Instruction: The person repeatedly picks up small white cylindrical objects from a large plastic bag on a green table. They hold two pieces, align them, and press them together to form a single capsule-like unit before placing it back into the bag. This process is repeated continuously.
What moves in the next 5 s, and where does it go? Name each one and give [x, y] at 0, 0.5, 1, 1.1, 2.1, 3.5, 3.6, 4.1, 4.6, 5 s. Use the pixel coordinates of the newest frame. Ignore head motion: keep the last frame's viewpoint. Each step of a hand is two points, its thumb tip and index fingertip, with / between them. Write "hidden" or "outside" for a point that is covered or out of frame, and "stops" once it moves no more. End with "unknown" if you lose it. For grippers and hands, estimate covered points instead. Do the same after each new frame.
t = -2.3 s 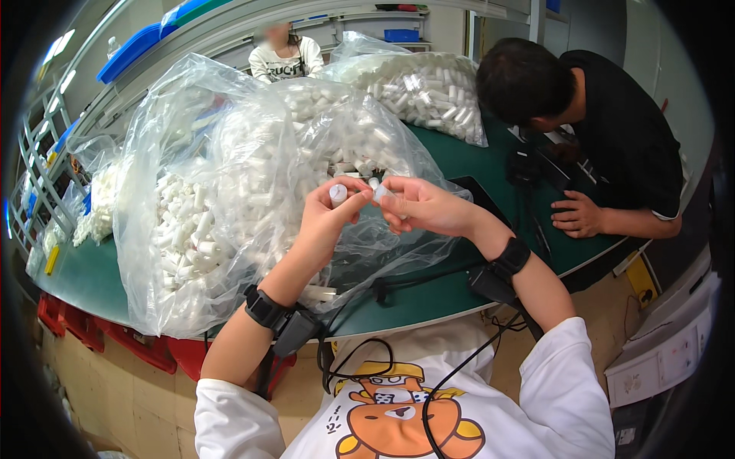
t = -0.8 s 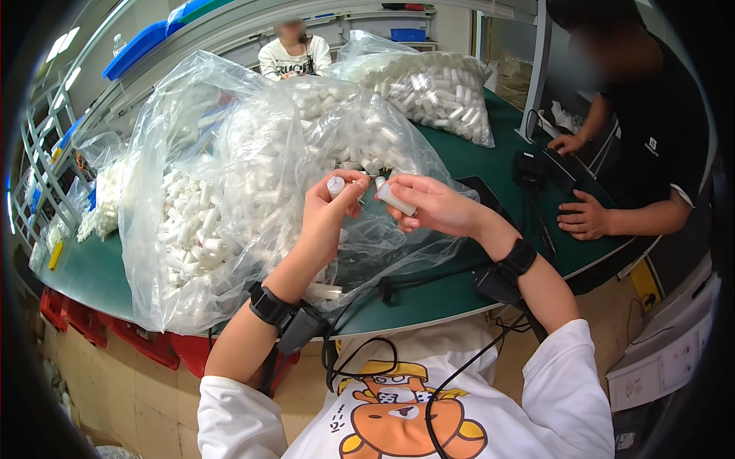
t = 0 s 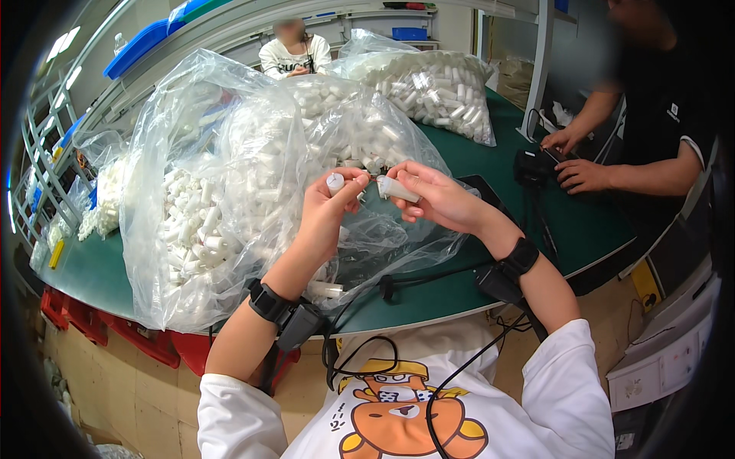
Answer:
small white plastic cylinder: [334, 184] [334, 183] [334, 183] [333, 183] [337, 184] [345, 184] [345, 184] [343, 182] [345, 185] [361, 194]
small white plastic cylinder: [397, 189] [393, 185] [396, 186] [397, 186] [403, 188] [393, 201] [393, 201] [389, 201] [382, 209] [393, 219]
left hand: [362, 180]/[363, 174] [362, 180]/[363, 175] [362, 180]/[363, 175] [362, 179]/[362, 176] [365, 181]/[365, 176] [371, 183]/[371, 185] [369, 184]/[371, 185] [366, 182]/[364, 179] [370, 185]/[371, 185] [386, 196]/[386, 200]
right hand: [401, 174]/[388, 185] [397, 175]/[388, 188] [398, 177]/[387, 184] [399, 174]/[384, 183] [405, 168]/[404, 209] [398, 186]/[385, 209] [397, 186]/[384, 209] [394, 186]/[379, 209] [389, 191]/[377, 192] [395, 190]/[391, 189]

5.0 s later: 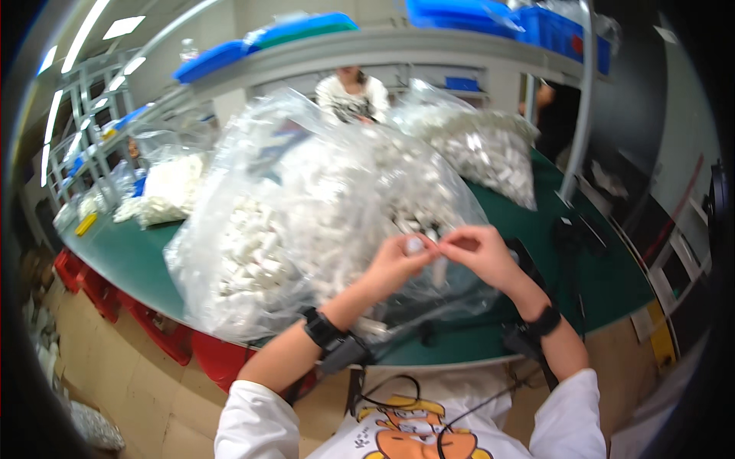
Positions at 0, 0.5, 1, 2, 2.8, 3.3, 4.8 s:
small white plastic cylinder: [413, 246] [409, 242] [412, 242] [403, 236] [395, 232] [394, 231] [404, 241]
small white plastic cylinder: [439, 272] [427, 269] [431, 269] [435, 263] [453, 243] [452, 242] [438, 249]
left hand: [436, 251]/[434, 254] [428, 249]/[429, 250] [431, 248]/[431, 248] [427, 236]/[429, 237] [420, 230]/[422, 228] [420, 230]/[421, 228] [429, 245]/[429, 246]
right hand: [445, 246]/[440, 245] [438, 246]/[437, 251] [446, 247]/[441, 250] [441, 264]/[439, 250] [447, 242]/[442, 240] [450, 234]/[444, 243] [445, 245]/[438, 242]

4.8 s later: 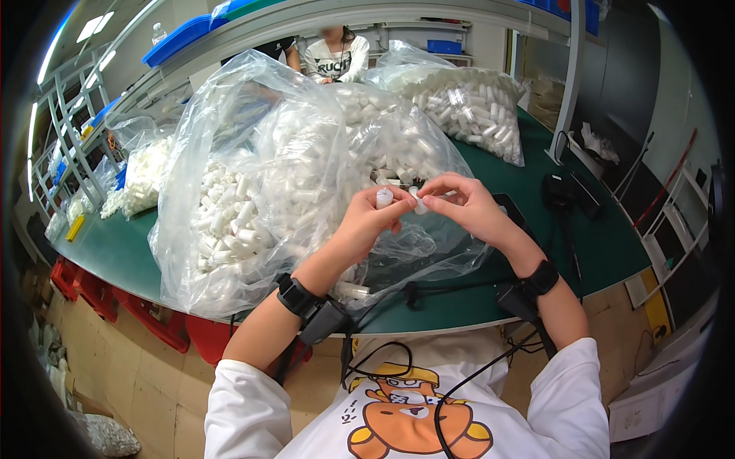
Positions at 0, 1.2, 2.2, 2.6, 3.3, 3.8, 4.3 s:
small white plastic cylinder: [384, 199] [393, 202] [402, 206] stops
small white plastic cylinder: [420, 205] [412, 225] hidden hidden [408, 239] stops
left hand: [410, 201]/[411, 202] [415, 208]/[414, 208] [419, 213]/[418, 214] [423, 215]/[420, 216] [417, 210]/[422, 215] [419, 211]/[423, 218] [419, 208]/[418, 209]
right hand: [428, 200]/[421, 198] [427, 211]/[421, 213] [429, 207]/[429, 207] stops

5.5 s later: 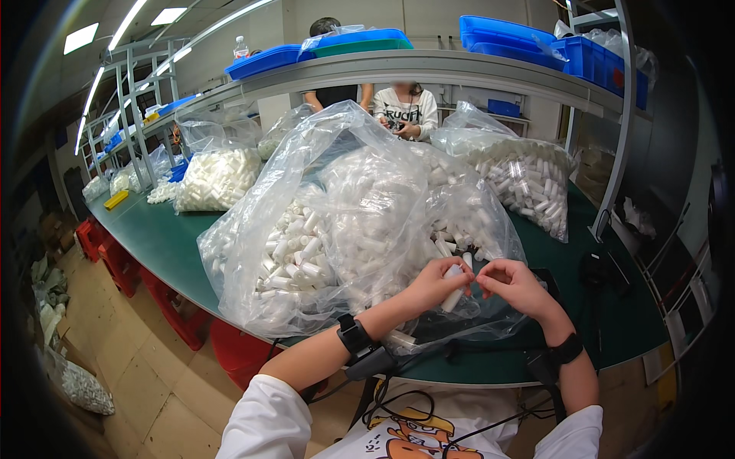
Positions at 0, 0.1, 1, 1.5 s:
small white plastic cylinder: [452, 272] [453, 272] [464, 261] [448, 274]
small white plastic cylinder: [452, 299] [453, 299] [473, 282] [412, 270]
left hand: [472, 275]/[472, 279] [472, 275]/[472, 279] [458, 243]/[465, 260] [442, 247]/[460, 258]
right hand: [481, 279]/[478, 280] [481, 279]/[478, 280] [494, 252]/[491, 258] [433, 237]/[431, 246]

